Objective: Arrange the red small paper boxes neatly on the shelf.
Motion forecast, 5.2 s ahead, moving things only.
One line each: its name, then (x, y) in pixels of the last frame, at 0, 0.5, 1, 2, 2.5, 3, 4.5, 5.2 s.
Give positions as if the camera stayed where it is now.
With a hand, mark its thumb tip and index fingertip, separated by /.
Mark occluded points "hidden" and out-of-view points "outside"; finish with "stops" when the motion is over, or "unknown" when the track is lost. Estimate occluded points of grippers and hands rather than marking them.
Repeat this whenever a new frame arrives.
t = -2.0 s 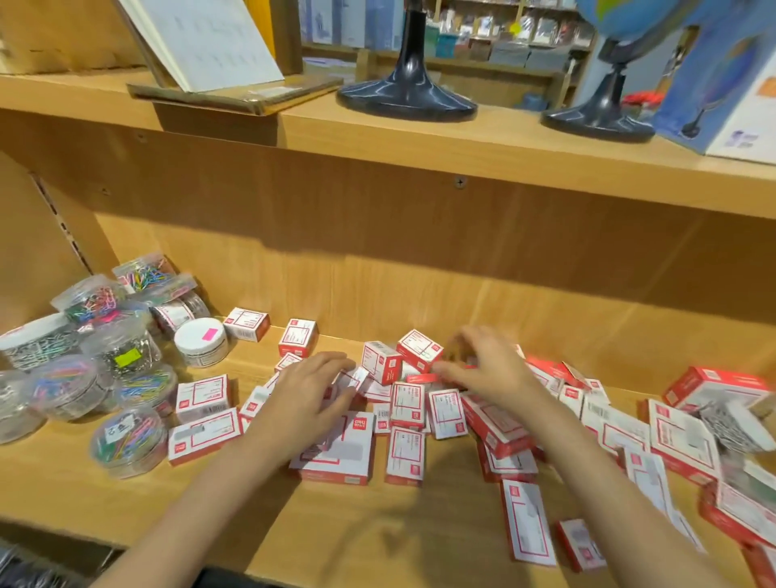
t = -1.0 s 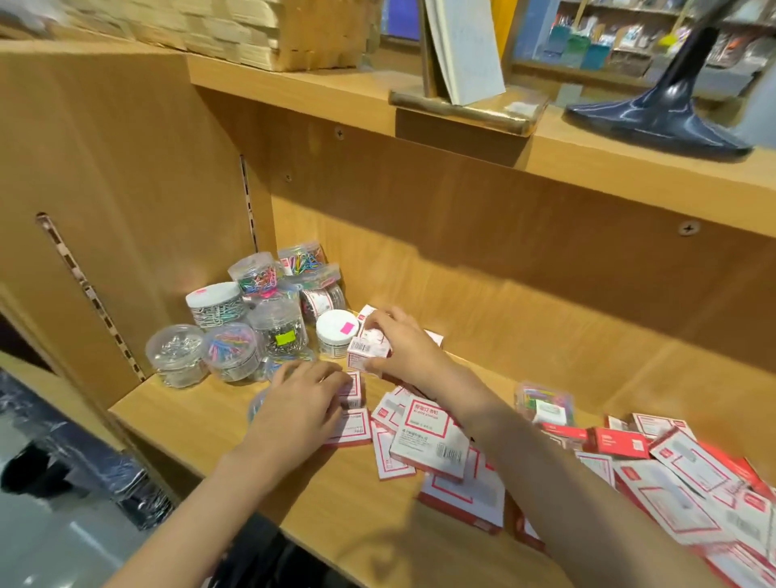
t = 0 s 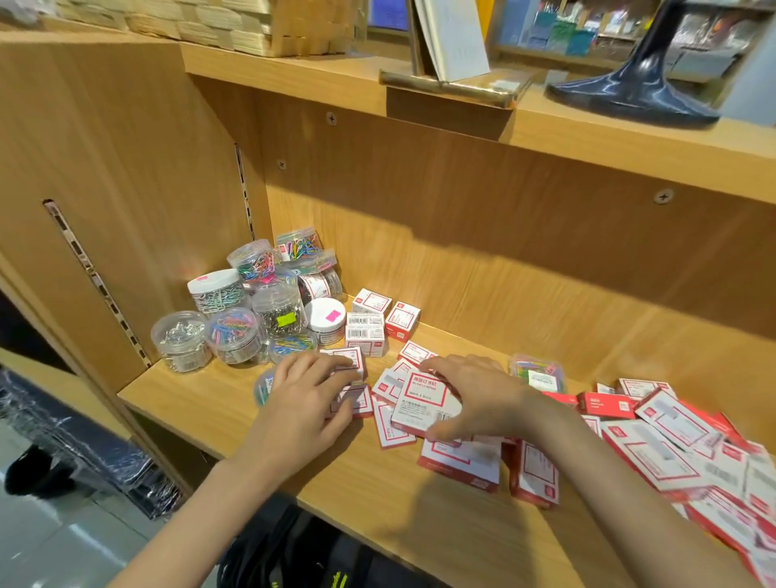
medium red and white box with barcode: (427, 404) (576, 388) (588, 386) stops
small red and white box: (480, 381) (480, 381) (463, 364) (382, 300) stops
small red and white box: (536, 421) (536, 421) hidden hidden hidden hidden (534, 419) (604, 415)
small red and white box: (535, 473) (535, 473) (535, 473) (535, 473) (535, 473) (535, 473) (535, 473) (536, 425)
flat red and white staple box: (350, 401) (350, 401) (350, 401) (341, 402) (358, 377) (405, 404) hidden (411, 396)
small flat red and white box: hidden (422, 394) (422, 394) (405, 375) (438, 359) (434, 375) (439, 371) (439, 371)
left hand: (353, 394)/(358, 381) (426, 442)/(416, 375) (347, 395)/(337, 377) (333, 432)/(323, 396) (361, 397)/(339, 377) (425, 433)/(414, 378) (459, 427)/(457, 394) (546, 454)/(539, 391)
right hand: (422, 427)/(415, 355) (567, 414)/(581, 363) (447, 364)/(467, 356) (391, 390)/(390, 360) (426, 365)/(435, 343) (451, 377)/(432, 375) (530, 451)/(527, 401) (592, 426)/(612, 403)

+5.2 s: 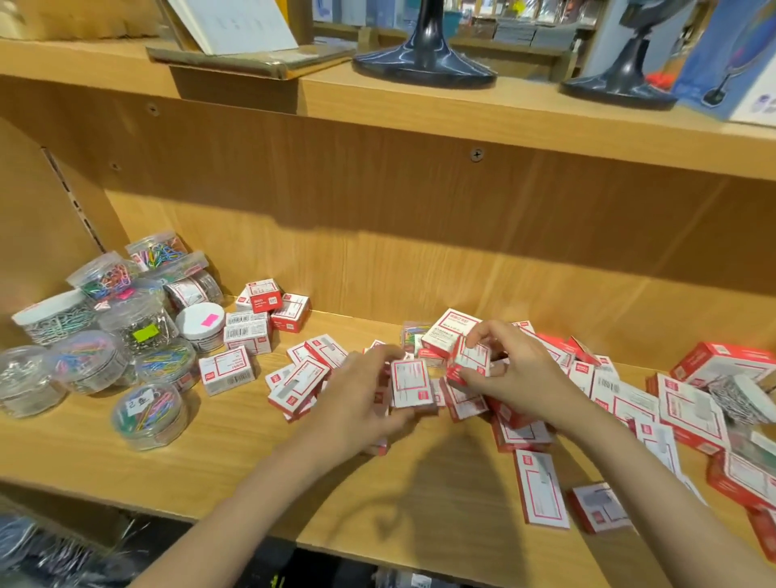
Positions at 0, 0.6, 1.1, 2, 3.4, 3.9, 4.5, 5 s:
small red and white box: (468, 360) (230, 287) (228, 297) stops
small red and white box: (411, 383) (203, 333) stops
small red and white box: (464, 401) hidden hidden (469, 401) (473, 417) (452, 432) (445, 419) (452, 410)
left hand: (419, 408)/(408, 351) (206, 357)/(188, 338) (243, 360)/(249, 340) (484, 418)/(479, 370) (490, 442)/(489, 400) (467, 453)/(466, 408) (455, 442)/(458, 395) (462, 437)/(462, 370)
right hand: (456, 373)/(467, 348) (209, 303)/(223, 285) (370, 308)/(364, 306) (599, 478)/(603, 439) (591, 479)/(582, 445) (555, 374)/(551, 340) (569, 376)/(563, 363) (577, 363)/(583, 340)

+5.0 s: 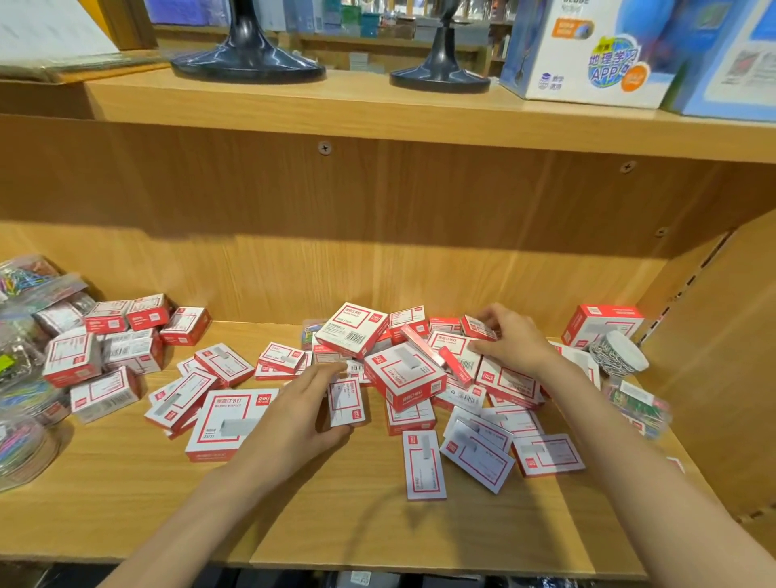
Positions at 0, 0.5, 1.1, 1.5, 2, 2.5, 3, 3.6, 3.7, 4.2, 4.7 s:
medium red and white box with barcode: (352, 329) (352, 329) (352, 329) (352, 329) (349, 335) (353, 419) stops
small red and white box: (346, 401) (344, 387) (144, 395) hidden hidden hidden hidden hidden hidden hidden hidden
small red and white box: (479, 327) (473, 322) (216, 322) (120, 296) stops
large red and white staple box: (229, 423) (229, 423) (229, 423) (229, 423) (229, 423) (229, 423) (229, 423) (229, 423) (229, 423) (229, 423) (277, 409)
flat red and white staple box: (181, 399) (181, 399) (181, 399) (181, 399) (183, 405) (186, 410) (189, 416) (170, 417) (168, 416) (150, 416) hidden
clear case of coloured clips with white label: (312, 332) (312, 332) (312, 332) (312, 332) (312, 332) (312, 332) (302, 329) (125, 282) (83, 294) (60, 321) (60, 321)
left hand: (352, 426)/(349, 361) (356, 412)/(346, 351) (139, 397)/(143, 373) (62, 422)/(74, 386) (191, 401)/(231, 353) (206, 422)/(245, 365) (202, 442)/(174, 378) (155, 445)/(171, 403) (144, 446)/(162, 404) (161, 470)/(158, 373) (250, 397)/(235, 345)
right hand: (468, 340)/(474, 317) (453, 320)/(462, 302) (211, 325)/(228, 315) (175, 302)/(171, 296) (330, 348)/(338, 310) (309, 333)/(320, 326) (288, 341)/(306, 313) (106, 296)/(127, 272) (68, 311)/(83, 283) (202, 353)/(208, 314) (281, 444)/(299, 397)

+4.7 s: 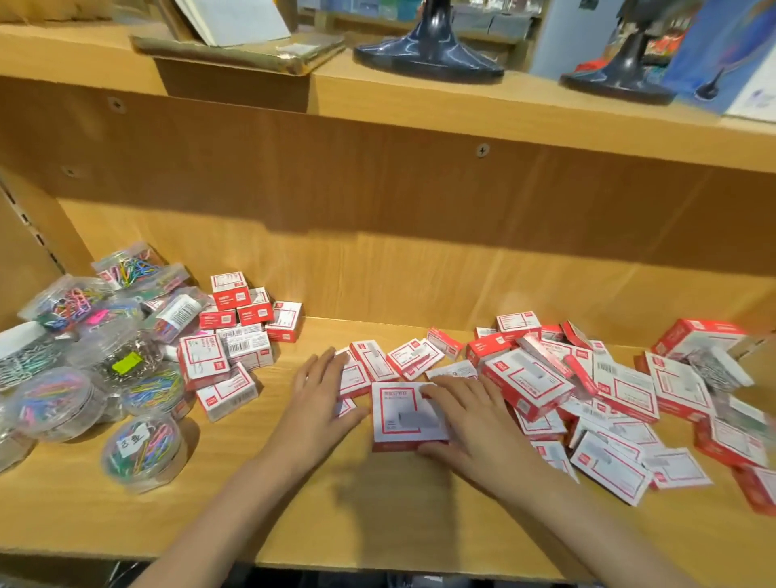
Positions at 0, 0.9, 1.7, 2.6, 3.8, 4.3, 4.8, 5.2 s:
large red and white staple box: (409, 415) (422, 370) (443, 387) (434, 387) stops
clear flat case of coloured paper clips: (744, 418) (744, 418) (744, 418) (744, 418) (598, 373) (459, 322) (102, 316) (77, 321)
round white-lidded tub of striped clips: (719, 367) (719, 367) (719, 367) (719, 367) (719, 361) (552, 297) (243, 280) (141, 292)
small red and white box: (758, 487) (758, 487) (758, 487) (755, 485) (739, 469) stops
left hand: (370, 400)/(346, 344) (418, 380)/(389, 342) (456, 399)/(412, 359) (635, 427)/(621, 397) (628, 389)/(629, 359) (475, 339)/(470, 315) (104, 348)/(71, 298) (78, 340)/(48, 304)
right hand: (417, 450)/(422, 402) (570, 367)/(561, 353) (569, 374)/(559, 357) (754, 483)/(761, 451) (725, 390)/(699, 352) (542, 307)/(547, 264) (236, 291)/(247, 250) (191, 305)/(138, 280)

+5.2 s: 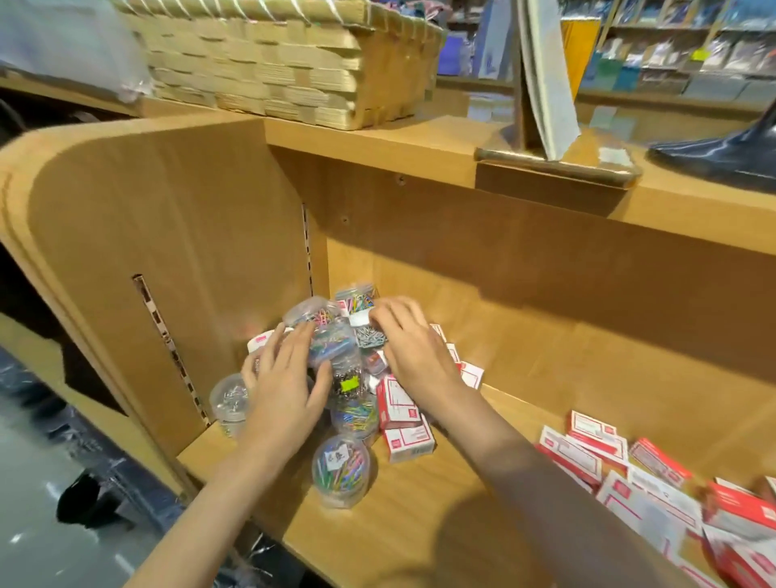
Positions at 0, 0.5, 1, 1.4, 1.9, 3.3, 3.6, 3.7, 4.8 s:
clear flat case of coloured paper clips: (330, 343) (317, 344) (326, 356) (316, 353) stops
left hand: (329, 360)/(310, 321) (358, 384)/(363, 341) (352, 386)/(337, 351) (395, 415)/(398, 377) (695, 556)/(688, 516) outside outside outside outside
right hand: (400, 349)/(373, 319) (467, 364)/(464, 331) (472, 399)/(470, 357) (514, 422)/(513, 382) outside outside outside outside outside

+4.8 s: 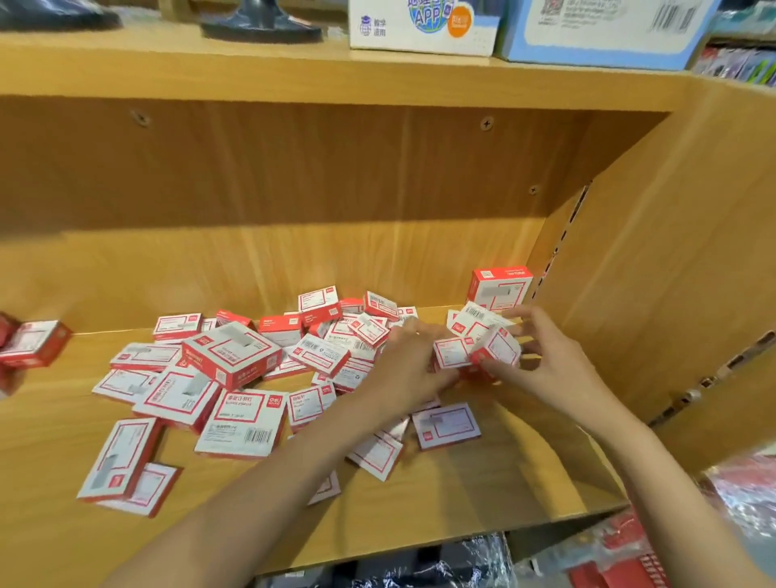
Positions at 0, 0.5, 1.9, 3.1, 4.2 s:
small red and white box: (497, 348) (131, 335) outside stops
small red and white box: (455, 353) (119, 360) outside outside hidden
small red and white box: (310, 404) (310, 404) (310, 404) (222, 350) outside
small red and white box: (319, 304) (319, 304) (319, 304) (319, 304) (95, 319)
left hand: (459, 364)/(456, 329) (154, 370)/(123, 331) (208, 428)/(227, 389) (251, 354)/(218, 314) outside
right hand: (476, 360)/(495, 313) (131, 370)/(127, 328) (315, 392)/(310, 373) (332, 337)/(332, 303) (76, 321)/(92, 290)

